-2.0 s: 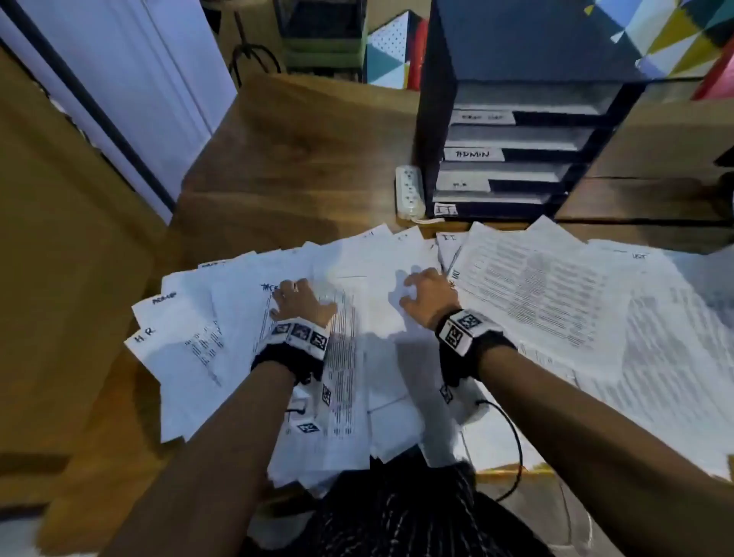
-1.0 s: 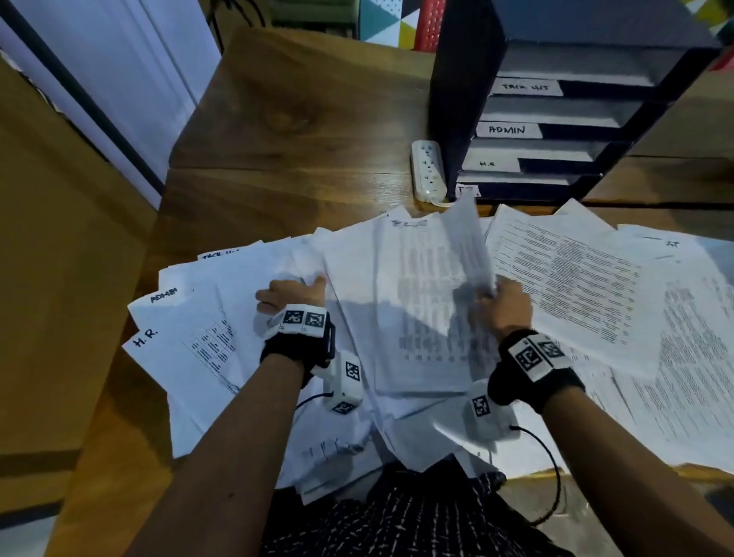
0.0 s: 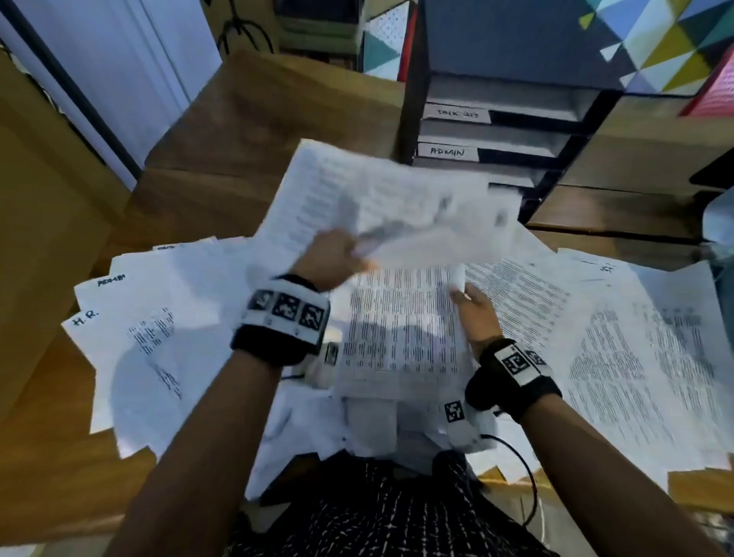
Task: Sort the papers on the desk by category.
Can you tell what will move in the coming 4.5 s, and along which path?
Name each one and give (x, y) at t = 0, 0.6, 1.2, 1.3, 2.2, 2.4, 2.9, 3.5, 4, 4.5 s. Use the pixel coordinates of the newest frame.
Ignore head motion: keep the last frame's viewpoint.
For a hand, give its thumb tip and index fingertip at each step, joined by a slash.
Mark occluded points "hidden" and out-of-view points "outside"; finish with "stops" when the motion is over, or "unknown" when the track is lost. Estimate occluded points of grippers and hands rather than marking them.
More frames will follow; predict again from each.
stack of printed papers: (404, 327) (412, 361) (384, 310) (381, 318) (385, 338) (403, 338) (406, 141) (396, 241) (391, 310) (382, 317)
printed sheets marked H.R.: (384, 218) (396, 294) (395, 200) (392, 210) hidden hidden hidden hidden hidden hidden
left hand: (379, 266)/(363, 264) (385, 299)/(366, 230) (341, 263)/(323, 269) (345, 267)/(327, 281) (364, 285)/(366, 283) (380, 292)/(388, 270) (329, 158)/(282, 113) (330, 220)/(330, 229) (348, 242)/(336, 234) (351, 215)/(351, 222)
right hand: (450, 292)/(447, 288) (466, 286)/(463, 289) (440, 279)/(450, 285) (428, 292)/(437, 291) (402, 305)/(430, 292) (416, 302)/(447, 308) (481, 164)/(500, 144) (447, 237)/(448, 249) (443, 302)/(453, 298) (427, 305)/(447, 283)

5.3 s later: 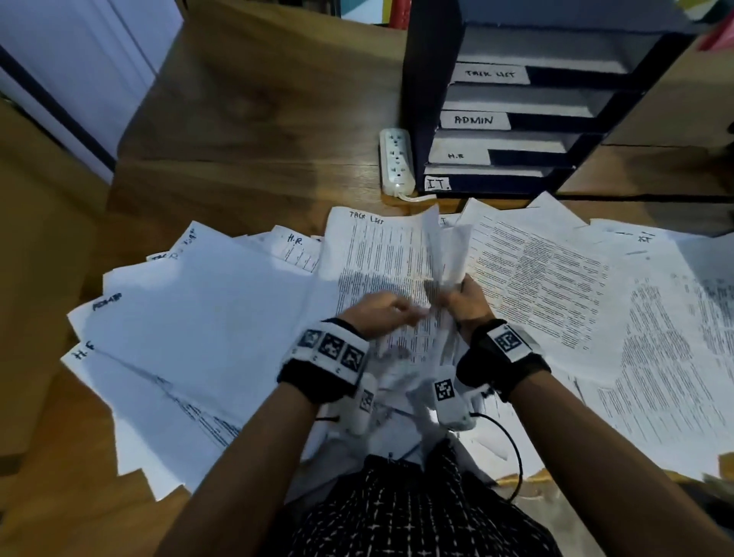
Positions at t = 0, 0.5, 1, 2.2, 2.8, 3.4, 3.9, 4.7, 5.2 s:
stack of printed papers: (384, 287) (372, 320) (365, 316) (325, 319) (259, 338) (286, 356) (228, 171) (280, 301) (278, 339)
Task List sheet with blank back: (212, 327) (247, 324) (182, 179) (323, 321) (241, 317) hidden hidden hidden hidden
printed Task List sheet: hidden hidden hidden hidden (358, 315) (291, 349) (242, 176) (283, 300) (280, 341)
printed sheet marked H.R.: (126, 396) (126, 396) (126, 396) (126, 396) (126, 396) (126, 396) (122, 378) (115, 348) hidden
printed sheet marked Admin: (105, 312) (105, 312) (105, 312) (105, 312) (105, 312) (105, 312) (105, 312) (126, 303) hidden
left hand: (432, 309)/(411, 329) (224, 306)/(152, 271) (70, 129)/(63, 123) (252, 334)/(256, 335) (212, 317)/(212, 314) (246, 336)/(245, 344) (166, 245)/(150, 241) (136, 360)/(107, 359) (175, 326)/(169, 305)
right hand: (425, 286)/(435, 286) (416, 316)/(424, 305) (419, 319)/(417, 307) (364, 354)/(395, 323) (438, 258)/(424, 268) (288, 278)/(294, 237) (288, 210)/(309, 188) (328, 287)/(321, 288) (321, 320)/(351, 308)

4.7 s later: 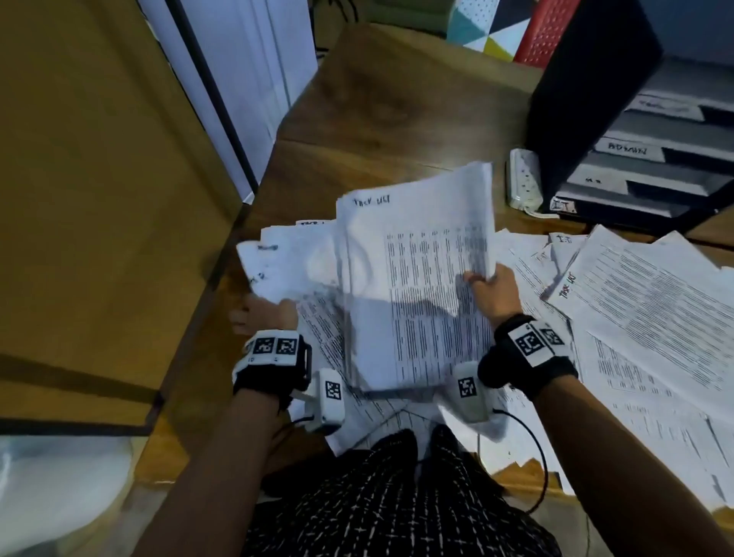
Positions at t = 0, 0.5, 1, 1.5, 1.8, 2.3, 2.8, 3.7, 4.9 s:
stack of printed papers: (417, 279) (405, 314) (402, 318) (386, 315) (380, 313) (387, 326) (372, 311) (409, 308) (418, 311)
printed Task List sheet: (421, 279) (407, 316) (406, 321) (389, 319) (386, 317) (391, 328) hidden hidden hidden
printed Task List sheets: (528, 281) (528, 281) (528, 281) (495, 310) (488, 308) (516, 126) (379, 299) (414, 301) hidden
bunch of Admin and I.T. sheets: hidden hidden hidden hidden hidden hidden hidden (303, 94) (357, 211)
left hand: (282, 305)/(254, 300) (322, 282)/(316, 264) (338, 257)/(316, 273) (331, 273)/(313, 261) (326, 273)/(310, 270) (324, 276)/(301, 281) (309, 254)/(323, 283) (238, 87)/(227, 84) (320, 220)/(314, 224)
right hand: (467, 275)/(461, 274) (449, 305)/(472, 302) (446, 307)/(468, 307) (482, 292)/(545, 260) (479, 295)/(493, 283) (638, 62)/(627, 55) (407, 296)/(413, 294) (447, 305)/(455, 282) (460, 316)/(460, 310)

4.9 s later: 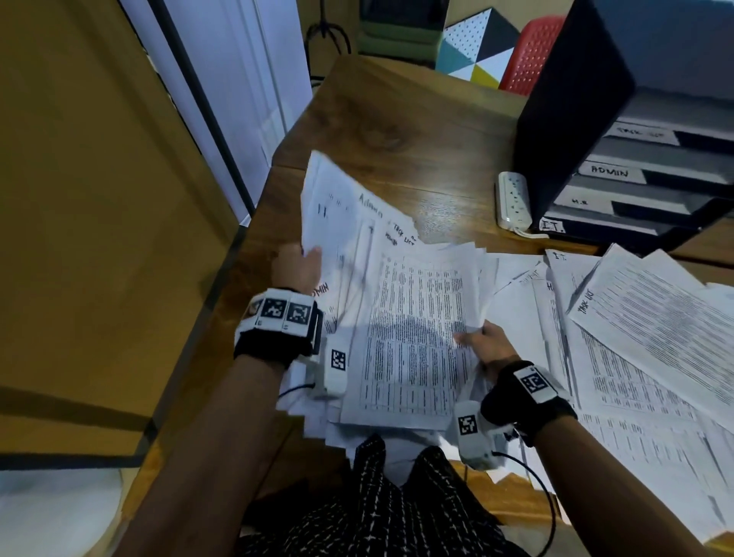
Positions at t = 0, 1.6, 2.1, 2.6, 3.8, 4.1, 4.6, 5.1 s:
stack of printed papers: (413, 333) (408, 348) (473, 150) (456, 226) (454, 238) (440, 241) (437, 229) (452, 235)
bunch of Admin and I.T. sheets: (350, 235) (395, 244) hidden hidden hidden hidden hidden hidden
left hand: (314, 245)/(308, 249) (355, 278)/(332, 288) (348, 171)/(346, 170) (390, 120)/(378, 126) (406, 155)/(379, 144) (371, 134)/(372, 151) (396, 189)/(368, 156) (411, 210)/(372, 180)
right hand: (454, 337)/(454, 331) (446, 323)/(482, 293) (541, 203)/(558, 185) (531, 183)/(624, 130) (538, 227)/(595, 164) (533, 206)/(529, 160) (497, 245)/(508, 190) (503, 262)/(512, 239)

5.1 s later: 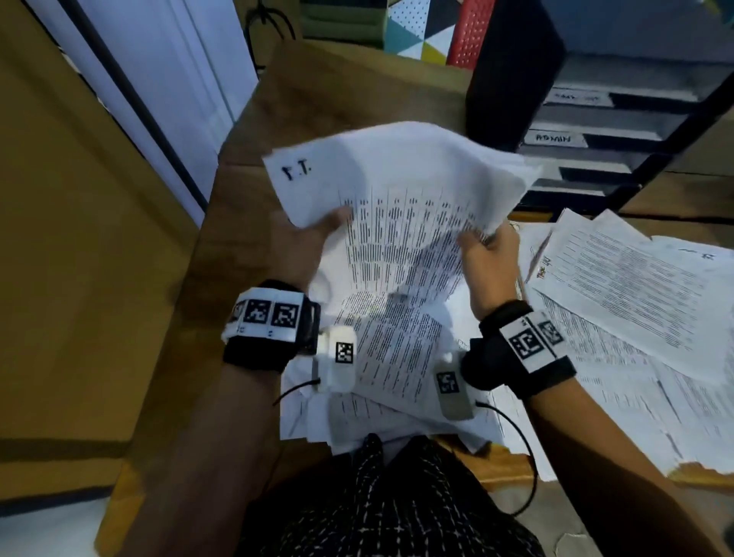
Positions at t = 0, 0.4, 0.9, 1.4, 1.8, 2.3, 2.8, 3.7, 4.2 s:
stack of printed papers: (401, 218) (402, 220) (447, 294) (435, 320) (438, 319) (451, 385) (393, 341) (368, 337) (397, 334)
bunch of sheets topped by Admin page: hidden hidden (344, 295) (344, 281) (328, 208) (383, 275) (392, 324) (368, 337) (401, 340)
left hand: (355, 197)/(313, 170) (364, 217)/(339, 191) (346, 264)/(315, 283) (340, 314)/(327, 318) (262, 185)/(240, 182) (326, 262)/(312, 275) (316, 299)/(310, 300) (289, 287)/(291, 287) (290, 261)/(295, 266)
right hand: (455, 239)/(460, 216) (437, 253)/(464, 217) (481, 283)/(499, 287) (476, 309)/(506, 309) (473, 311)/(508, 306) (493, 276)/(488, 280) (447, 314)/(473, 299) (419, 297)/(429, 273) (468, 306)/(483, 304)

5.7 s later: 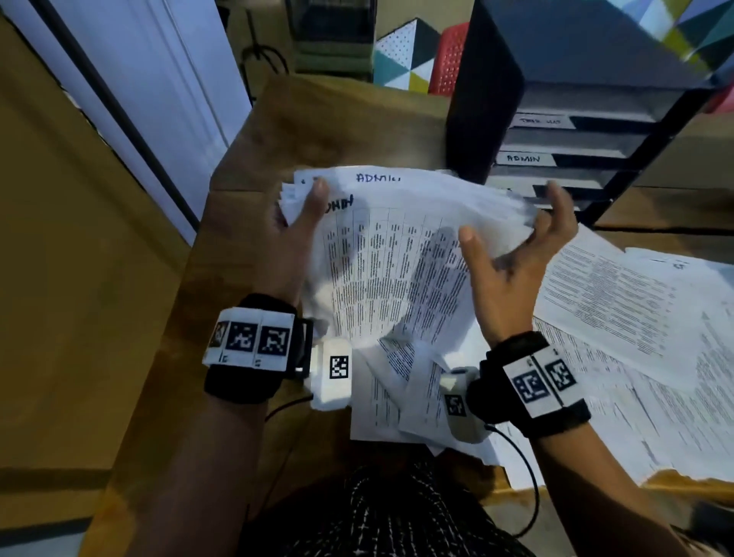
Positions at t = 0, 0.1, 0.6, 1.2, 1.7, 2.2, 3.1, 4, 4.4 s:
stack of printed papers: (401, 258) (399, 258) (394, 247) (379, 238) (336, 329) (317, 331) stops
Task List sheets with dense table: (614, 301) (614, 301) (614, 301) (614, 301) (614, 301) (612, 299) (572, 289) (564, 323) (595, 296)
left hand: (323, 186)/(329, 182) (324, 162)/(331, 162) (338, 221)/(307, 201) (335, 257)/(323, 240) (278, 312)/(270, 313) (415, 279)/(413, 282) (527, 279)/(491, 284) (517, 304)/(476, 292) (503, 317)/(473, 304)
right hand: (471, 220)/(546, 183) (470, 209)/(505, 166) (453, 243)/(463, 227) (417, 278)/(449, 259) (392, 331)/(404, 302) (534, 313)/(541, 287) (556, 299)/(532, 329) (619, 276)/(604, 299) (663, 303)/(657, 301)

